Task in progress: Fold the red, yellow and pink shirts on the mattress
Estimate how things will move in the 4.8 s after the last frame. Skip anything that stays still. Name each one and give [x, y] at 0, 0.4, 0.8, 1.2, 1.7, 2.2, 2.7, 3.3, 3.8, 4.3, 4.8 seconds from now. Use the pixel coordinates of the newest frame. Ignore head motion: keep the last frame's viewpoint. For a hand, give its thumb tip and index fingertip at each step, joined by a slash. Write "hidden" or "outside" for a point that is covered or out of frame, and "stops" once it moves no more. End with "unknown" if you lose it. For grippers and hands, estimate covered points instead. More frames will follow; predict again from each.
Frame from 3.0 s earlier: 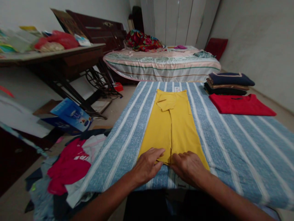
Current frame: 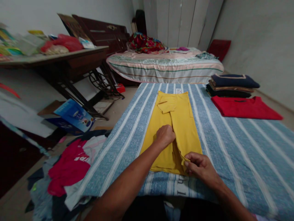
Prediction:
left hand: [172, 135]/[171, 134] [171, 134]/[171, 134] [174, 133]/[174, 137] [173, 132]/[173, 132] [172, 134]/[171, 134] [176, 160]/[174, 141] [174, 160]/[170, 143] [159, 167]/[159, 168] [154, 174]/[160, 173] [157, 165]/[159, 168] [159, 165]/[169, 160]
right hand: [184, 162]/[185, 168] [182, 163]/[186, 169] [181, 165]/[185, 169] [179, 167]/[179, 170] [175, 168]/[177, 174] [175, 169]/[174, 172] [185, 178]/[181, 177] [174, 181]/[170, 171] [175, 174]/[170, 170] [172, 169]/[169, 169] [174, 167]/[167, 164]

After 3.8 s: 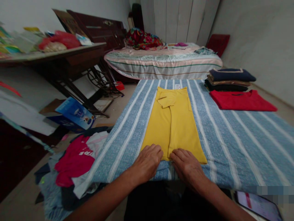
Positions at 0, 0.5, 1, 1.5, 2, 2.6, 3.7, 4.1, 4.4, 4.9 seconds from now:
yellow shirt: [174, 123] [172, 124] [171, 123] [170, 119] [169, 108] stops
left hand: [155, 162]/[161, 161] [157, 154]/[160, 156] [160, 154]/[169, 150] [159, 150]/[162, 152] [164, 106]/[165, 107] [157, 105]/[154, 104] [156, 107]/[156, 108] [155, 107]/[154, 107] [152, 104]/[152, 102] [152, 112]/[153, 110]
right hand: [174, 162]/[170, 158] [172, 157]/[169, 157] [173, 156]/[167, 153] [179, 152]/[175, 153] [174, 105]/[178, 106] [176, 106]/[178, 107] [176, 106]/[179, 108] [176, 107]/[177, 108] [183, 98]/[183, 101] [184, 112]/[182, 114]

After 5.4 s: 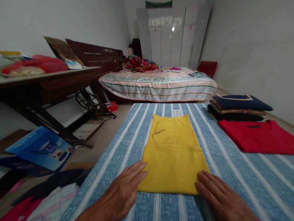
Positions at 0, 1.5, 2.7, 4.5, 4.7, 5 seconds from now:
yellow shirt: [173, 155] [176, 153] [175, 152] hidden [182, 188] [175, 157]
left hand: [131, 189]/[148, 174] [141, 180]/[152, 171] [144, 178]/[154, 171] unknown
right hand: [211, 201]/[195, 186] [220, 186]/[212, 175] [219, 202]/[205, 194] unknown

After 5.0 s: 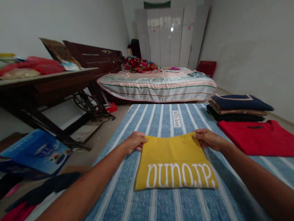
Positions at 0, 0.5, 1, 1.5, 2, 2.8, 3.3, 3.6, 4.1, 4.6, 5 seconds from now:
yellow shirt: [174, 161] [175, 161] [174, 161] [174, 160] [175, 160] [175, 160] [173, 159] [173, 159] [171, 151] [199, 209] [190, 207]
left hand: [150, 142]/[148, 141] [149, 138]/[147, 139] [148, 138]/[147, 138] [147, 151]/[144, 152] [145, 164]/[141, 172] [142, 170]/[142, 170] [136, 198]/[153, 170] [138, 194]/[153, 170] [144, 174]/[153, 160] [146, 190]/[150, 170] [155, 185]/[150, 180]
right hand: [194, 139]/[193, 138] [193, 139]/[194, 136] [192, 138]/[194, 136] [192, 138]/[194, 135] [191, 136]/[193, 136] [206, 167]/[202, 158] [210, 179]/[196, 170] [208, 176]/[198, 168] [198, 148]/[194, 146] [212, 147]/[212, 152] [207, 166]/[210, 166]

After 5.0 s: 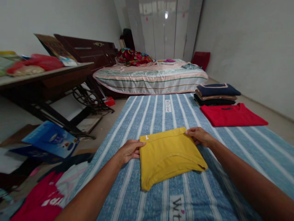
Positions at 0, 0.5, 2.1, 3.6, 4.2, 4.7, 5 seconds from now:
yellow shirt: [170, 155] [171, 155] [172, 176] [174, 169] stops
left hand: [147, 144]/[145, 144] [151, 157]/[150, 155] [169, 145]/[169, 149] [143, 168]/[139, 163] [150, 173]/[146, 173] [149, 175]/[146, 173] [150, 176]/[146, 174]
right hand: [183, 133]/[186, 134] [185, 141]/[190, 141] [165, 220]/[162, 218] [191, 146]/[194, 148] [188, 143]/[191, 149] stops

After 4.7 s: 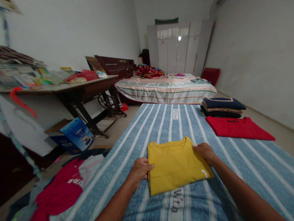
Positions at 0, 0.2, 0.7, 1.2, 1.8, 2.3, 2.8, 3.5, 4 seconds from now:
yellow shirt: [177, 165] [177, 164] [173, 160] [195, 135] [233, 118] [230, 121] [231, 120] [234, 122] [234, 122]
left hand: [155, 165]/[153, 164] [156, 166]/[153, 165] [157, 158]/[152, 160] [185, 129]/[178, 127] [216, 115]/[215, 114] [215, 119]/[215, 117] [214, 120]/[214, 121] [200, 144]/[200, 145] unknown
right hand: [192, 147]/[196, 154] [193, 148]/[196, 153] [196, 156]/[194, 157] [218, 134]/[215, 134] [253, 118]/[254, 117] [254, 124]/[253, 125] [224, 119]/[229, 119] [211, 141]/[210, 141] [185, 169]/[183, 170]

